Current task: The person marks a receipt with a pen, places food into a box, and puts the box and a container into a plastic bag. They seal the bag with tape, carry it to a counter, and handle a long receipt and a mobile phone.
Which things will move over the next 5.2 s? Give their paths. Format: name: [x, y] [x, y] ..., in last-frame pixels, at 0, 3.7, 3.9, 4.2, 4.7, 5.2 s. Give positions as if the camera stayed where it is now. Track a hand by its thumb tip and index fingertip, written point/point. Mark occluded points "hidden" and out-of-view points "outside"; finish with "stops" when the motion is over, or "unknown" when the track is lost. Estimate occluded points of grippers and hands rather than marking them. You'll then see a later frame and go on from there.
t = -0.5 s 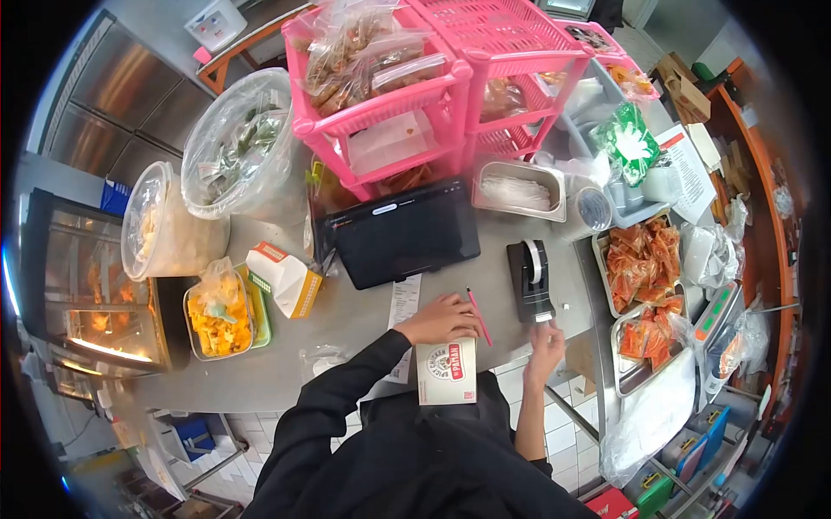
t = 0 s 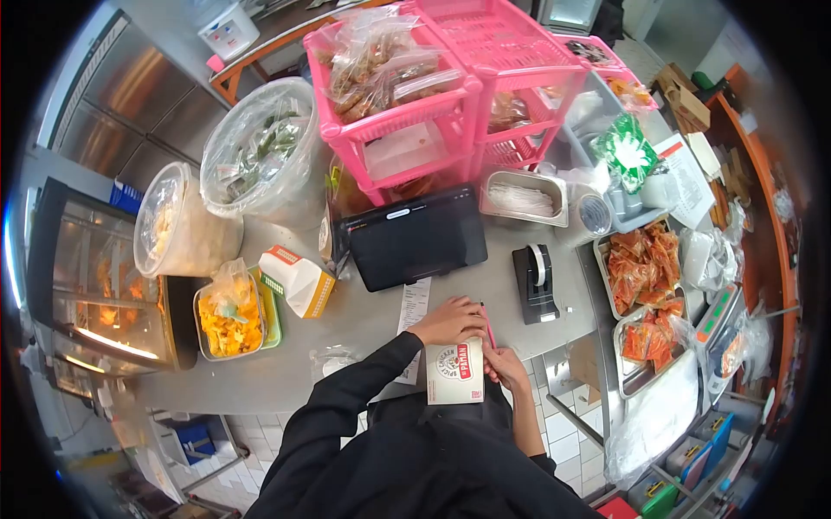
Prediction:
white and red cardboard food box: [454, 370] [469, 335] stops
clear plastic clamshell container: [336, 363] [336, 363] [336, 366] [283, 363] [271, 382] [271, 382]
white wrapped rice ball: [336, 367] [336, 367] [337, 370] [282, 365] [273, 382] [273, 382]
clear plastic bag: hidden hidden hidden hidden [384, 474] [321, 413]

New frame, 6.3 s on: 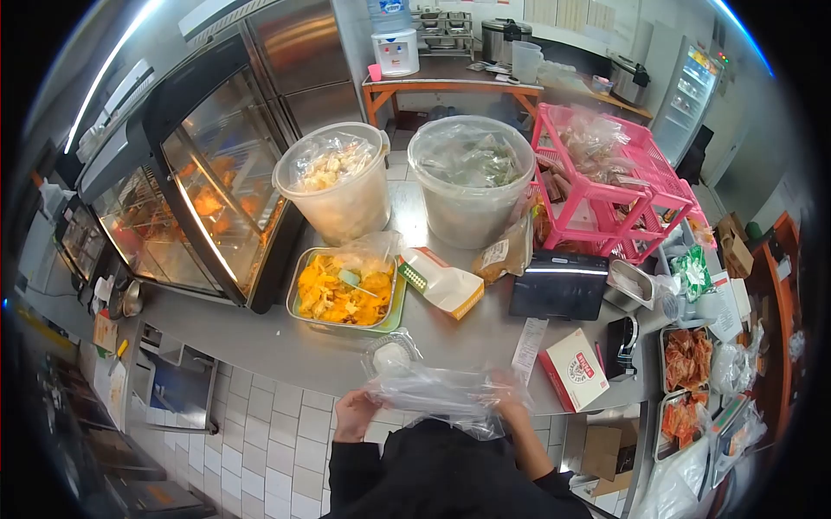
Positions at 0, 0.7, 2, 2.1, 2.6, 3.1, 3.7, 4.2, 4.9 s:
white and red cardboard food box: [574, 370] [571, 365] [481, 379] stops
clear plastic clamshell container: [392, 357] [392, 357] [384, 362] [379, 360] [351, 308] [381, 329] [387, 357] [409, 350] [396, 367]
white wrapped rice ball: [391, 359] [391, 359] [383, 365] [379, 363] [370, 353] [388, 364] [310, 384] [361, 356] [400, 363]
clear plastic bag: [439, 394] [495, 389] [472, 377] stops
left hand: [370, 399]/[387, 399] [466, 393]/[478, 369] [441, 380]/[448, 360] [442, 384]/[448, 367] [432, 383]/[435, 369] [408, 380]/[398, 350] [334, 384]/[315, 373] [368, 354]/[350, 338] [381, 345]/[368, 325]
right hand: [467, 394]/[484, 358] [563, 378]/[577, 353] [405, 377]/[364, 344] [400, 377]/[362, 340] [402, 360]/[386, 315] [406, 330]/[403, 301] [402, 329]/[411, 356] [418, 337]/[431, 360] [413, 356]/[416, 345]

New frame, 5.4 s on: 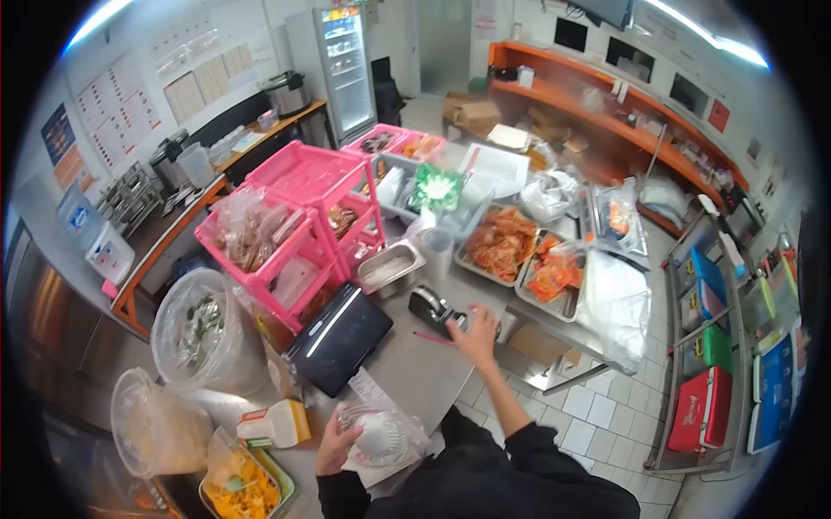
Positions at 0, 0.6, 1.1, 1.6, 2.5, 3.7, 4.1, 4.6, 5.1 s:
clear plastic clamshell container: [377, 436] [403, 461] [406, 463] [408, 479] [375, 472] [328, 457] stops
white wrapped rice ball: [377, 436] [398, 447] [383, 447] [382, 470] [348, 484] hidden hidden hidden hidden
clear plastic bag: [396, 448] [396, 448] [396, 448] [396, 448] [362, 475] [319, 481] stops
long paper receipt: [373, 393] [373, 393] [373, 393] [373, 393] [373, 393] [373, 393] [409, 379] stops
crumpled whitish plastic bundle: hidden hidden hidden hidden hidden [416, 227] [416, 227] [416, 227] [406, 186]
left hand: [360, 430]/[356, 407] [388, 444]/[396, 426] [386, 427]/[397, 431] [372, 455]/[375, 457] [310, 500]/[320, 502] [306, 503]/outside [431, 386]/[396, 378] unknown
right hand: [451, 326]/[462, 317] [470, 325]/[464, 325] [417, 420]/[426, 418] [402, 451]/[419, 467] [354, 459]/[357, 461] [364, 344]/[344, 335] [420, 235]/[415, 236] [424, 219]/[423, 213] [417, 182]/[417, 178]

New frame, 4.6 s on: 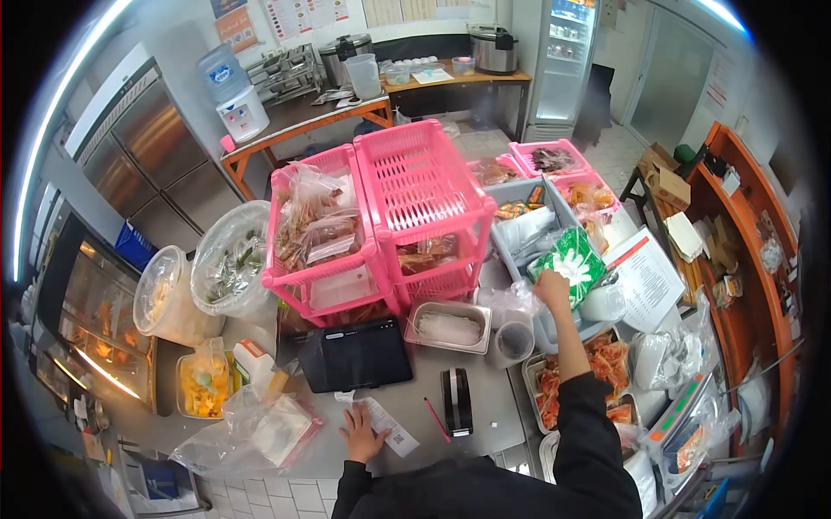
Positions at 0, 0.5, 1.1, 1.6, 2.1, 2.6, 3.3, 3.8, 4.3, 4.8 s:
white and red cardboard food box: [284, 431] [284, 431] [284, 431] [284, 431] [284, 431] [284, 431] [273, 434] [283, 454] [289, 471] [331, 454]
clear plastic clamshell container: [278, 426] [278, 426] [278, 426] [278, 426] [278, 426] [278, 426] [272, 438] [268, 448] [280, 468] hidden
clear plastic bag: [253, 435] [253, 435] [253, 435] [253, 435] [252, 434] [227, 437] [238, 443] [248, 448] [253, 465] [311, 446]
crumpled whitish plastic bundle: [510, 302] [528, 259] [524, 236] [520, 243] stops
small clear plastic packet: hidden hidden hidden [578, 176] [228, 432] hidden hidden hidden hidden hidden
right hand: [531, 295]/[536, 287] [547, 258]/[551, 253] [546, 226]/[545, 226] [588, 197]/[591, 191] [241, 452]/[240, 454] [238, 414]/[213, 388] [240, 456]/[229, 442] [283, 469]/[284, 448] [407, 342]/[405, 342] [439, 318]/[439, 314]

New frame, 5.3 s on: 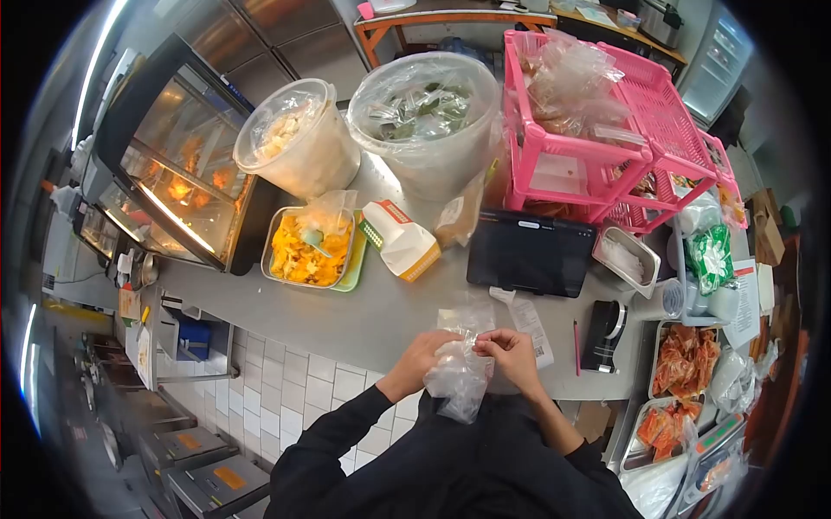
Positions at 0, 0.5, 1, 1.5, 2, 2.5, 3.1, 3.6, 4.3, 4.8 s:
white and red cardboard food box: [465, 340] [462, 362] [455, 360] [462, 360] [460, 359] [465, 356] [465, 354] [467, 359] [472, 354] [470, 350]
clear plastic bag: [461, 363] [461, 341] [453, 330] [452, 331] [453, 329] [460, 341] [456, 339] [463, 340] stops
long paper receipt: [528, 326] [528, 326] [528, 326] [528, 326] [528, 326] [528, 326] [523, 317] [487, 354] [479, 357] [481, 350]
left hand: [451, 367]/[459, 354] [453, 354]/[455, 343] [453, 341]/[457, 341] [458, 341]/[455, 324] [468, 339]/[463, 322] [465, 356]/[469, 332] [468, 343]/[467, 319] [481, 350]/[479, 322] [478, 365]/[462, 311] [481, 375]/[465, 312]
right hand: [482, 342]/[479, 338] [475, 356]/[477, 348] [455, 355]/[449, 350] [476, 335]/[486, 322] [474, 339]/[489, 327] [497, 356]/[491, 346] [514, 311]/[523, 295] [489, 363]/[517, 328] [607, 380]/[605, 379] [578, 378]/[573, 381]

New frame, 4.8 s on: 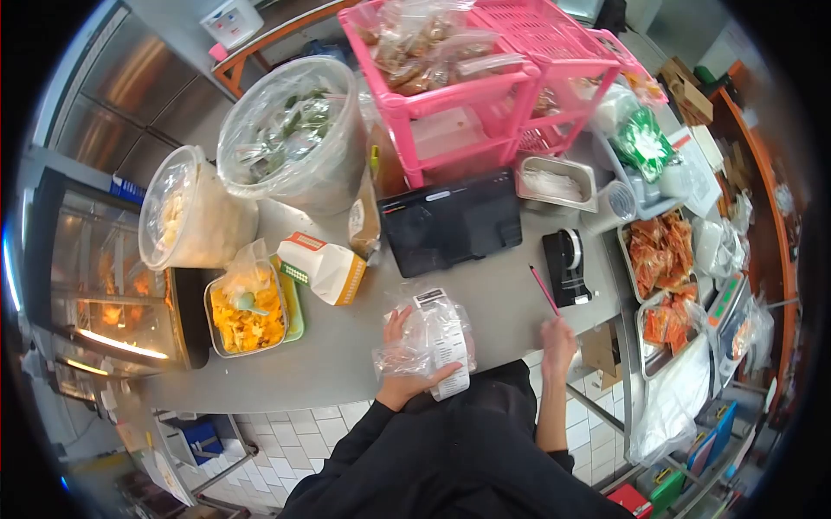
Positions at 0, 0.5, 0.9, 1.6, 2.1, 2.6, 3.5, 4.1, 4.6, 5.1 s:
white and red cardboard food box: [439, 341] [440, 339] [436, 343] [440, 341] [428, 348] [433, 343] [426, 347] [429, 356] [423, 338] [604, 480]
clear plastic bag: [422, 343] [427, 339] [421, 338] [427, 338] [412, 334] [420, 340] [413, 342] [420, 346] [414, 320] [606, 468]
long paper receipt: [445, 341] [447, 341] [452, 338] [451, 339] [446, 342] [450, 344] [447, 351] [446, 367] [438, 353] [601, 486]
left hand: [456, 366]/[411, 314] [457, 361]/[417, 317] [447, 351]/[416, 320] [444, 354]/[420, 321] [435, 347]/[430, 323] [432, 343]/[415, 318] [438, 345]/[424, 321] [443, 354]/[429, 316] [429, 332]/[426, 317] [598, 475]/[615, 462]
right hand: [559, 320]/[555, 324] [466, 337]/[476, 339] [585, 289]/[591, 287] [499, 337]/[498, 317] [435, 367]/[446, 364] [476, 330]/[492, 327] [539, 321]/[535, 322] [453, 311]/[459, 309] [441, 301]/[452, 300] [637, 456]/[640, 445]

